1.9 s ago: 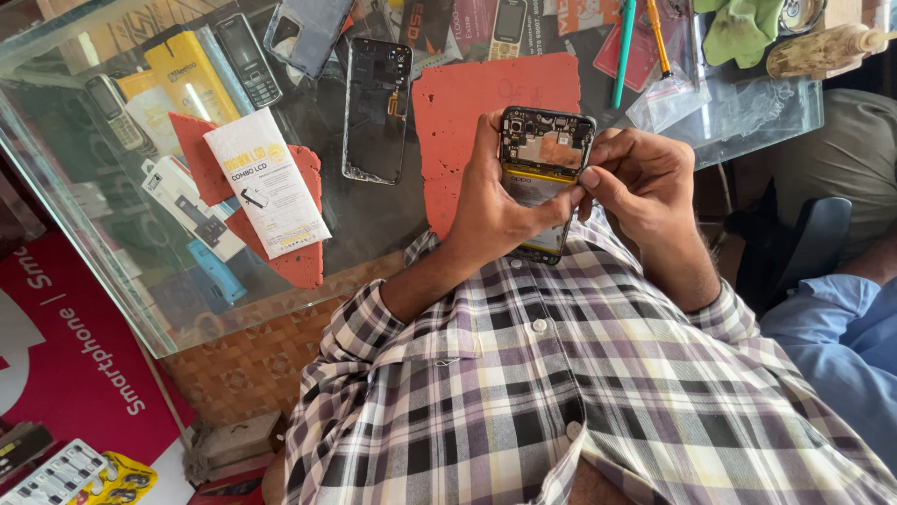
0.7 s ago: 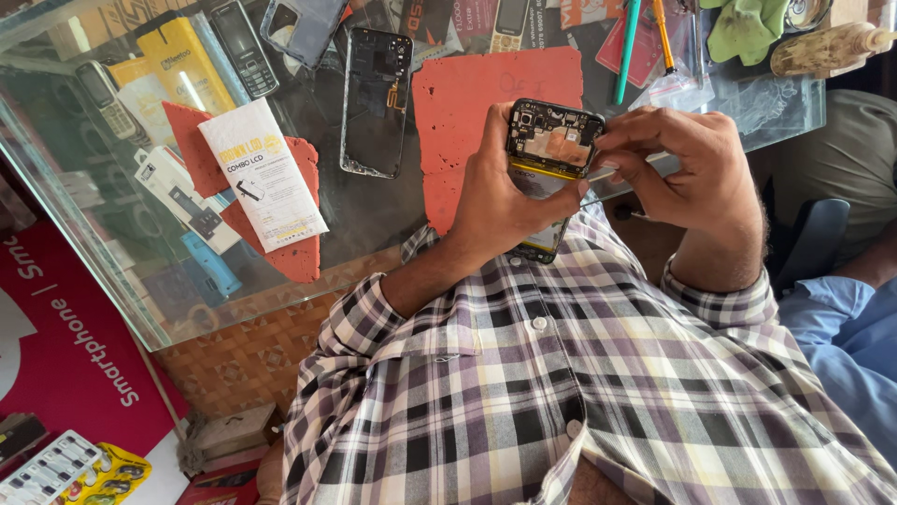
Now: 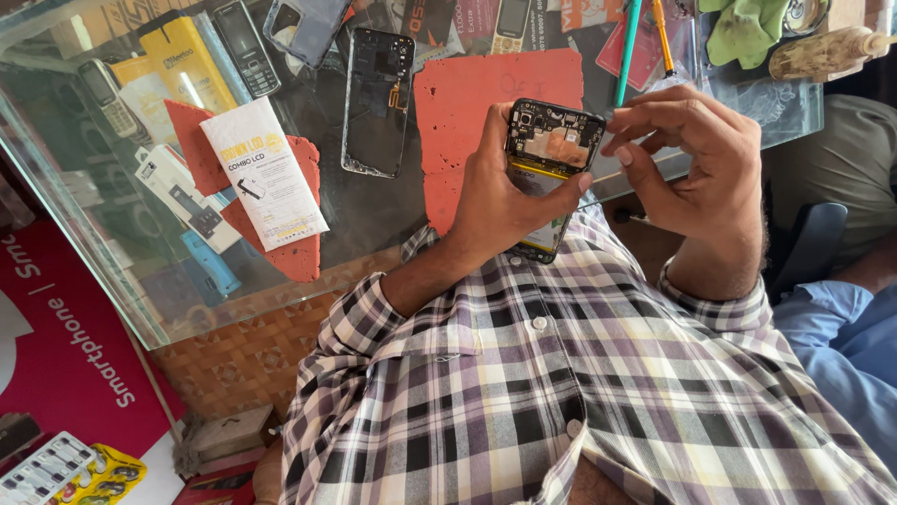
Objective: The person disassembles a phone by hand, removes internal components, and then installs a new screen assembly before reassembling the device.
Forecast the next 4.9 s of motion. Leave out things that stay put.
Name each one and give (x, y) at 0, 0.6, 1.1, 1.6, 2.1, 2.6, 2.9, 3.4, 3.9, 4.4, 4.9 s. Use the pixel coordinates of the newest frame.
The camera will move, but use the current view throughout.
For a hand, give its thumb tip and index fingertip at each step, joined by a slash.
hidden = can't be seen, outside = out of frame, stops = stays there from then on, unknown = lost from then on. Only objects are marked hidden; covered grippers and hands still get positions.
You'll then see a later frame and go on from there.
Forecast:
right hand: (624, 143)/(625, 117) (608, 154)/(614, 148) (602, 149)/(605, 140) (598, 151)/(609, 143) (594, 150)/(606, 139) (594, 154)/(607, 146) (599, 151)/(616, 148) (590, 167)/(602, 139) (608, 155)/(634, 135) (612, 144)/(620, 138) (599, 144)/(623, 141)

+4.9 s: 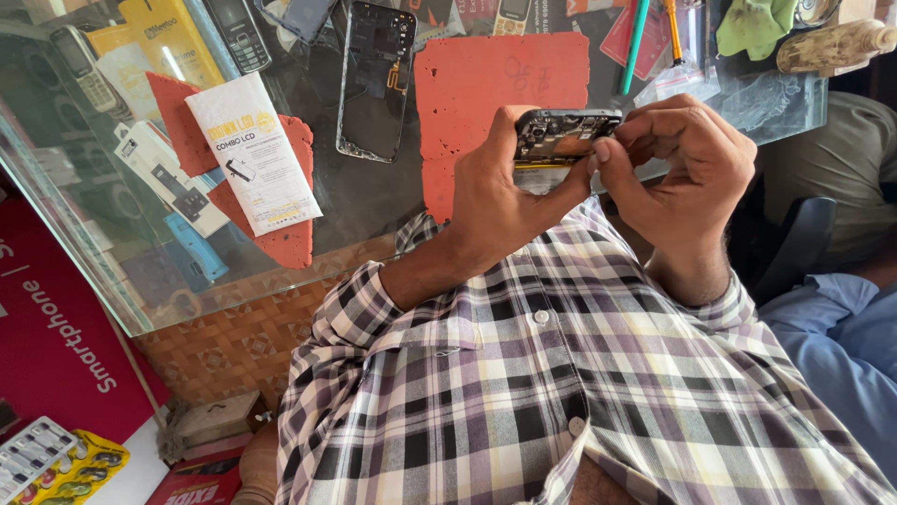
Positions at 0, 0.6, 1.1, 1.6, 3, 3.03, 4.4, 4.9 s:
opened black Oppo smartphone: (555, 168) (550, 168) (552, 168) (551, 168) (562, 187) (562, 187) (577, 187) (579, 188)
left hand: (595, 165)/(555, 123) (590, 164)/(550, 122) (591, 168)/(555, 126) (594, 164)/(560, 122) (606, 188)/(553, 151) (605, 188)/(553, 151) (613, 198)/(556, 164) (613, 198)/(556, 163)
right hand: (607, 135)/(631, 133) (611, 129)/(616, 126) (606, 133)/(622, 133) (606, 134)/(627, 137) (617, 165)/(630, 150) (617, 166)/(630, 149) (631, 150)/(645, 140) (637, 146)/(644, 139)

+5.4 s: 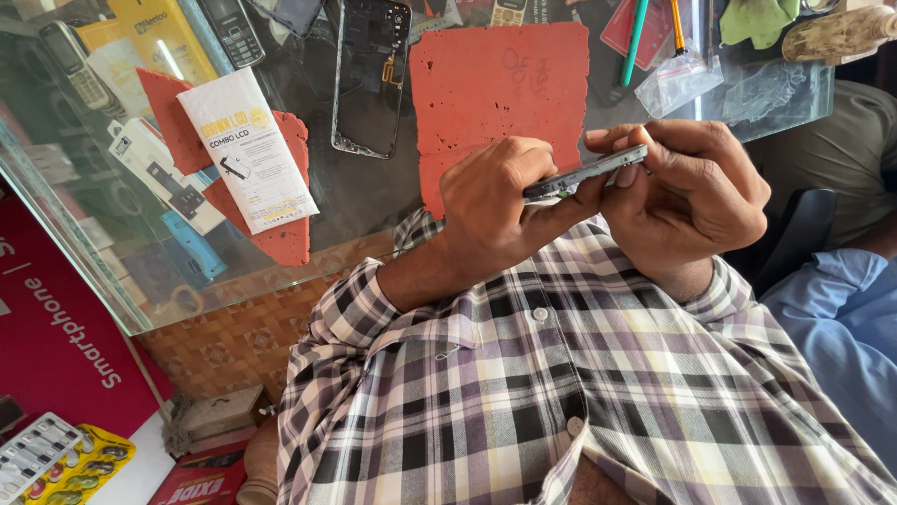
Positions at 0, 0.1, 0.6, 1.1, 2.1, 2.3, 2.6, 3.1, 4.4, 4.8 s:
opened black Oppo smartphone: (579, 178) (577, 177) (571, 182) (557, 178) (536, 176) (547, 177) (557, 182) (561, 182) (555, 185) (568, 187)
left hand: (608, 197)/(550, 160) (609, 196)/(549, 157) (611, 195)/(550, 162) (605, 178)/(551, 139) (527, 150)/(527, 121) (524, 166)/(537, 131) (537, 179)/(546, 139) (537, 177)/(552, 125) (540, 180)/(546, 139) (556, 193)/(559, 154)
right hand: (635, 135)/(636, 133) (636, 135)/(633, 133) (627, 146)/(639, 151) (631, 163)/(633, 146) (587, 149)/(587, 131) (570, 165)/(571, 140) (574, 165)/(580, 139) (593, 176)/(584, 144) (580, 169)/(577, 153) (633, 133)/(631, 142)

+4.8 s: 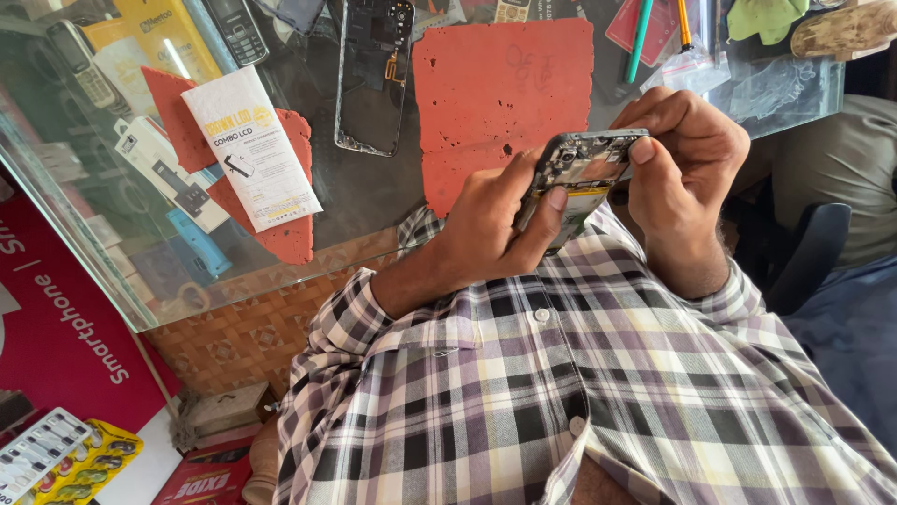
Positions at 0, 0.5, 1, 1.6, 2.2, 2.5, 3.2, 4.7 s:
opened black Oppo smartphone: (575, 188) (531, 134) (516, 153) (545, 202) (562, 214) (553, 191) (512, 100) (512, 114)
left hand: (562, 194)/(567, 154) (499, 125)/(505, 87) (516, 135)/(495, 91) (570, 199)/(545, 168) (592, 214)/(580, 189) (581, 193)/(560, 155) (472, 90)/(496, 21) (509, 77)/(509, 82)
right hand: (641, 134)/(639, 144) (576, 201)/(623, 82) (527, 188)/(499, 186) (636, 202)/(629, 160) (615, 199)/(622, 174) (602, 179)/(606, 150) (545, 148)/(542, 104) (537, 103)/(541, 111)

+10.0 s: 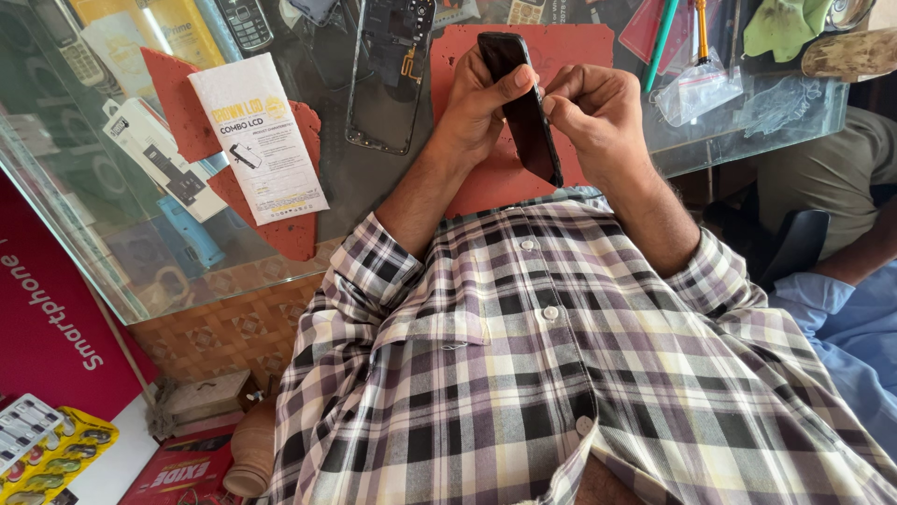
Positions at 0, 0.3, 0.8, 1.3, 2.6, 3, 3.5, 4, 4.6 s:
opened black Oppo smartphone: (524, 111) (524, 111) (524, 110) (524, 110) (512, 70) (511, 70) (509, 75) stops
left hand: (526, 73)/(521, 82) (526, 74)/(521, 84) (527, 74)/(521, 83) (527, 74)/(522, 83) (448, 11)/(525, 8) (452, 10)/(518, 13) (448, 13)/(513, 13) (443, 17)/(514, 14) (451, 17)/(499, 22)
right hand: (549, 102)/(554, 113) (549, 101)/(554, 112) (548, 102)/(555, 113) (548, 102)/(553, 113) (541, 68)/(542, 48) (545, 66)/(543, 50) (542, 71)/(536, 49) (540, 72)/(532, 48) (544, 74)/(539, 57)

